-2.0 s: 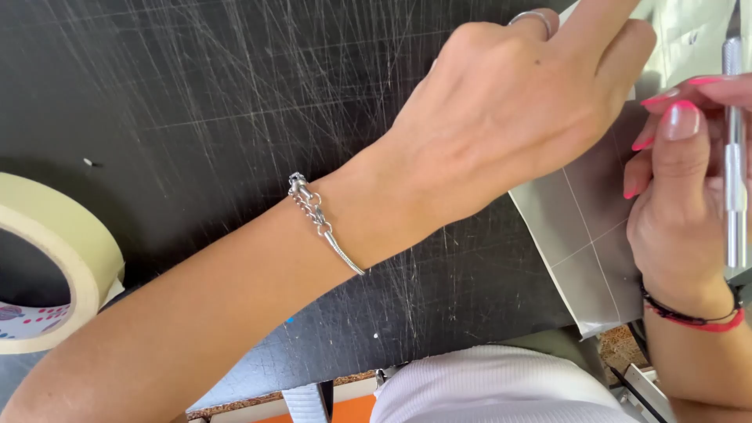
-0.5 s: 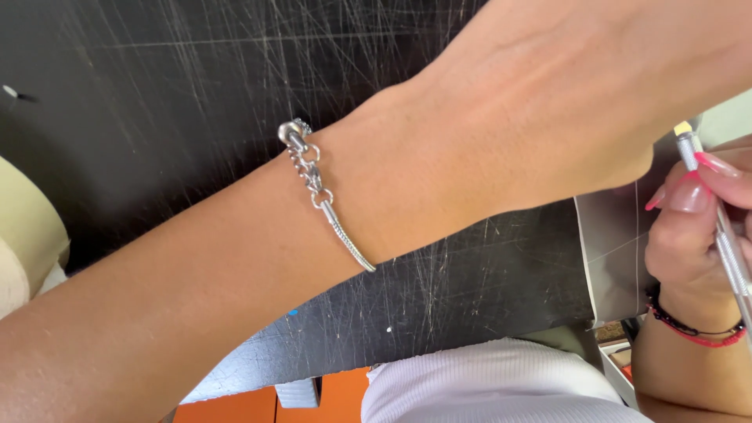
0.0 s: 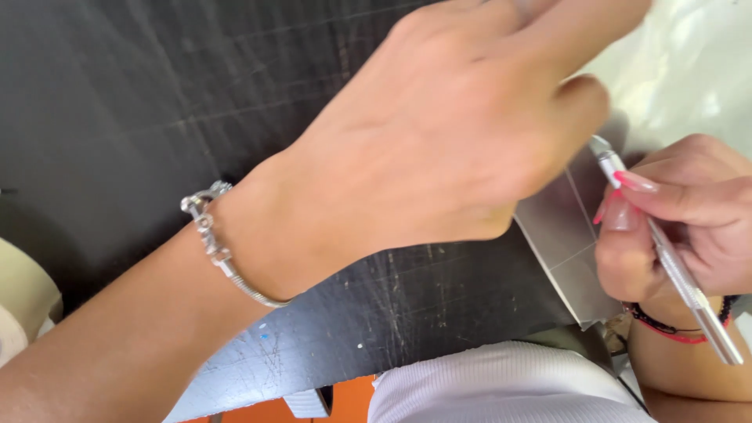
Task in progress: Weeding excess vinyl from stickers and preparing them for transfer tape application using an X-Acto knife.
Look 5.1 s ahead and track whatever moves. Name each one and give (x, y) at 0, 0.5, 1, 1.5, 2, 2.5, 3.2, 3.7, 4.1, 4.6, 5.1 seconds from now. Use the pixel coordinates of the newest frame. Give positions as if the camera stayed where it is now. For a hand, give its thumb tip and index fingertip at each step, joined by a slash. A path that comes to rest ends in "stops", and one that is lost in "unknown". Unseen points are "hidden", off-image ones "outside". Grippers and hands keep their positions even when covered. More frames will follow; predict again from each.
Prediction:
silver X-Acto knife: (667, 253) (675, 235) (675, 233) (664, 239) (649, 235) (663, 236) (656, 248) (658, 248) (664, 247) (686, 234) (692, 234)
silver vinyl sheet: (670, 118) (714, 99) (693, 101) (671, 100) (662, 97) (664, 93) (575, 242) (575, 242) (574, 242) (577, 247) (578, 247)
left hand: (533, 93)/(503, 133) (581, 4)/(540, 98) (551, 6)/(537, 94) (550, 41)/(543, 102) (542, 43)/(539, 103) (549, 44)/(540, 105) (531, 65)/(538, 90) (550, 77)/(546, 101) (565, 86)/(555, 104) (583, 103)/(563, 115) (601, 115)/(571, 120)
right hand: (623, 193)/(604, 171) (596, 199)/(616, 149) (607, 178)/(612, 162) (610, 170)/(608, 172) (597, 158)/(643, 214) (612, 159)/(666, 205) (613, 186)/(636, 175) (614, 185)/(635, 187) (622, 184)/(642, 190) (640, 177)/(663, 186) (648, 177)/(644, 181)

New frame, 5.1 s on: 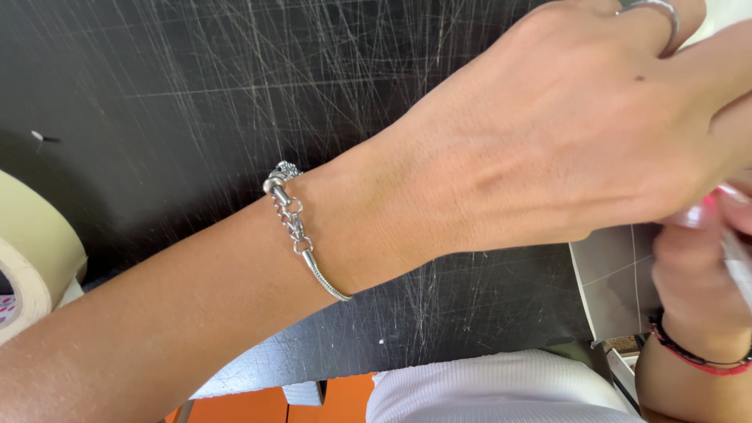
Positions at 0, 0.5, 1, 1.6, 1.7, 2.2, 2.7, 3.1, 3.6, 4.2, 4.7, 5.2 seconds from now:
silver X-Acto knife: (736, 258) outside (730, 178) outside outside outside (741, 198) (730, 178) outside outside outside outside
silver vinyl sheet: (617, 258) (675, 250) (707, 219) (686, 224) (686, 224) (640, 273) (600, 271) (598, 268) (619, 259) outside outside outside
left hand: (710, 121)/(678, 122) (684, 118)/(701, 136) (661, 110)/(692, 137) (685, 114)/(698, 141) (675, 112)/(695, 142) (689, 118)/(650, 160) (636, 73)/(610, 116) (621, 68)/(597, 113) (637, 53)/(611, 101) (679, 67)/(641, 122) (675, 58)/(640, 122) (707, 57)/(647, 120)
right hand: (700, 195)/(688, 200) (712, 183)/(660, 205) outside/(690, 219) (706, 181)/(674, 192) (706, 181)/(672, 190) (713, 184)/(690, 194) (722, 197)/(720, 232) (741, 194)/(704, 223) (719, 189)/(672, 219) (706, 177)/(722, 178) (715, 171)/(733, 167) outside/(722, 161)

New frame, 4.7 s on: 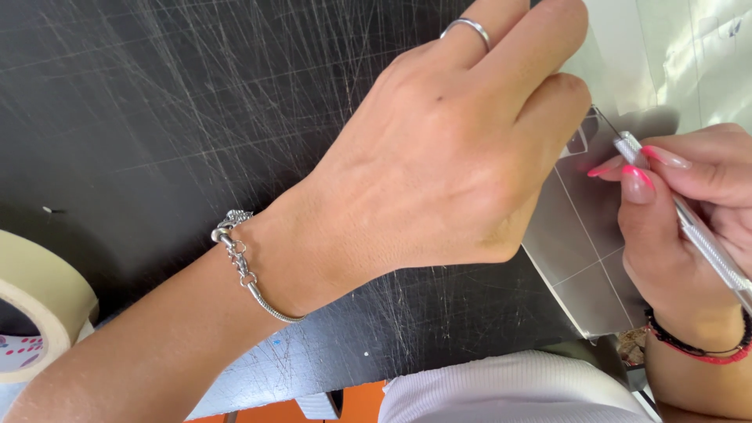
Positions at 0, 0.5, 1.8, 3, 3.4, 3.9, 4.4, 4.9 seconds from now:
silver X-Acto knife: (691, 223) (708, 222) (707, 217) (699, 232) (697, 228) (669, 254) (642, 252) (681, 244)
silver vinyl sheet: (676, 112) (672, 107) (716, 102) (712, 108) (710, 111) (705, 115) (714, 110) (715, 107)
left hand: (522, 93)/(506, 148) (533, 94)/(510, 146) (631, 102)/(590, 153) (628, 113)/(560, 177) (633, 115)/(562, 178) (614, 119)/(541, 181) (608, 113)/(573, 125) (615, 113)/(578, 116)
right hand: (641, 168)/(657, 163) (669, 152)/(645, 158) (645, 155)/(633, 163) (626, 178)/(597, 174) (624, 174)/(595, 176) (602, 183)/(636, 213) (591, 191)/(617, 197) (603, 196)/(654, 212)

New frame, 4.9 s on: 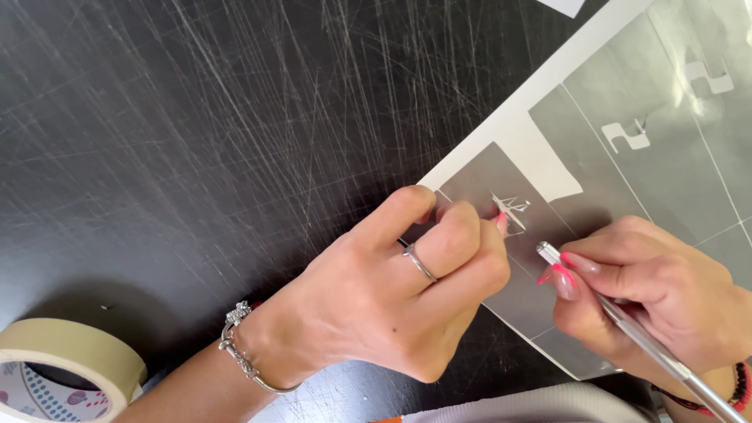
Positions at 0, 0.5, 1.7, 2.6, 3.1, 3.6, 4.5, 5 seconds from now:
silver X-Acto knife: (623, 322) (620, 323) (622, 327) (644, 328) (665, 316) (622, 344) (698, 132) (640, 226)
silver vinyl sheet: (652, 188) (649, 188) (647, 186) (644, 190) (635, 205) (635, 205) (576, 259) (562, 278)
crumpled silver vinyl scraps: hidden hidden hidden (448, 204) (215, 224) hidden hidden hidden
left hand: (508, 243)/(489, 234) (502, 248)/(487, 238) (490, 247)/(475, 248) (403, 194)/(429, 192) (220, 179)/(225, 183) (472, 289)/(441, 263) (467, 254)/(434, 265) (412, 236)/(407, 282)
right hand: (551, 272)/(602, 287) (550, 268)/(601, 281) (546, 265)/(610, 282) (574, 269)/(619, 297) (600, 252)/(588, 261) (577, 278)/(617, 323) (708, 186)/(705, 230) unknown

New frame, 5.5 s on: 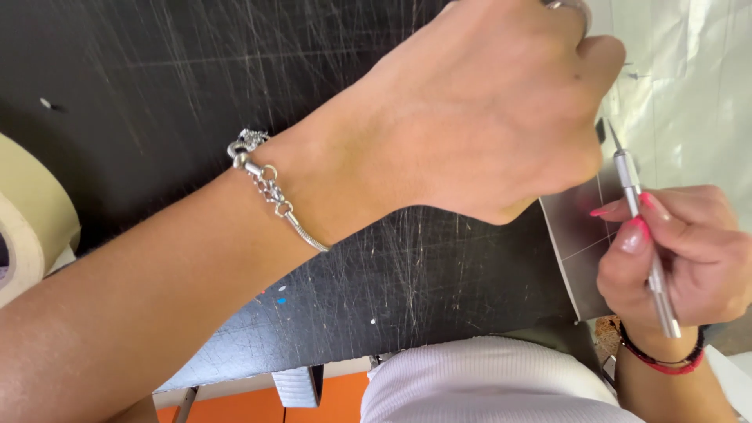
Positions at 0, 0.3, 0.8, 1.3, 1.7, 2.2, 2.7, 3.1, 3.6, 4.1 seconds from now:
silver X-Acto knife: (643, 229) (634, 227) (629, 221) (628, 228) (635, 226) (635, 229) (635, 231) (681, 231) outside outside
silver vinyl sheet: (693, 135) (709, 129) (726, 119) (726, 119) (726, 119) (726, 119) (726, 119) (726, 119) (657, 130) outside
small silver vinyl letter: (608, 97) (608, 97) (608, 97) (608, 97) (608, 97) (609, 104) (613, 113) (659, 101) outside outside
left hand: (507, 117)/(493, 151) (509, 107)/(493, 147) (535, 100)/(506, 153) (558, 111)/(519, 146) (564, 118)/(629, 102) (590, 126)/(650, 106) (657, 125)/(635, 116) (674, 176)/(687, 125) (569, 214)/(551, 157) unknown
right hand: (635, 220)/(640, 210) (624, 218)/(620, 213) (620, 208)/(614, 203) (620, 207)/(615, 199) (622, 214)/(642, 203) (623, 214)/(641, 223) (620, 222)/(639, 229) (659, 238)/(672, 209) outside outside

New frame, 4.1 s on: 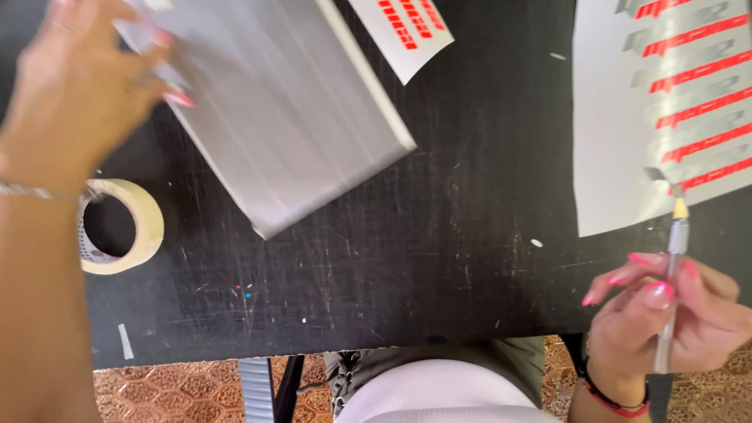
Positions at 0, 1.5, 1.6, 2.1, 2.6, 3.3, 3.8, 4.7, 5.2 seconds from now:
silver X-Acto knife: (672, 282) outside outside (708, 284) (725, 297) (736, 227) (676, 290) (514, 263) (514, 270)
silver vinyl sheet: (270, 82) (200, 97) stops
long sheet of grey and red logo stickers: (670, 100) (566, 132) (525, 163) (495, 163) (494, 150) (580, 167) (596, 196) (524, 193) (524, 193)
crumpled silver vinyl scraps: hidden (452, 259) (415, 280) (423, 290) (444, 242) (601, 339) (471, 312) (446, 232) (445, 225)
small silver vinyl letter: (662, 180) outside outside (704, 183) (715, 191) hidden hidden (484, 190) (481, 193)
left hand: (145, 61)/(161, 50) (470, 253)/(472, 213) (434, 276)/(427, 237) (441, 275)/(426, 240) (467, 247)/(431, 179) (631, 351)/(608, 271) (487, 306)/(464, 245) (446, 218)/(447, 201) (441, 209)/(446, 197)
right hand: (671, 285)/(675, 273) outside outside (709, 277)/(727, 278) (723, 283)/(735, 284) (721, 242)/(682, 210) (665, 267)/(683, 241) (502, 270)/(502, 261) (505, 275)/(505, 270)

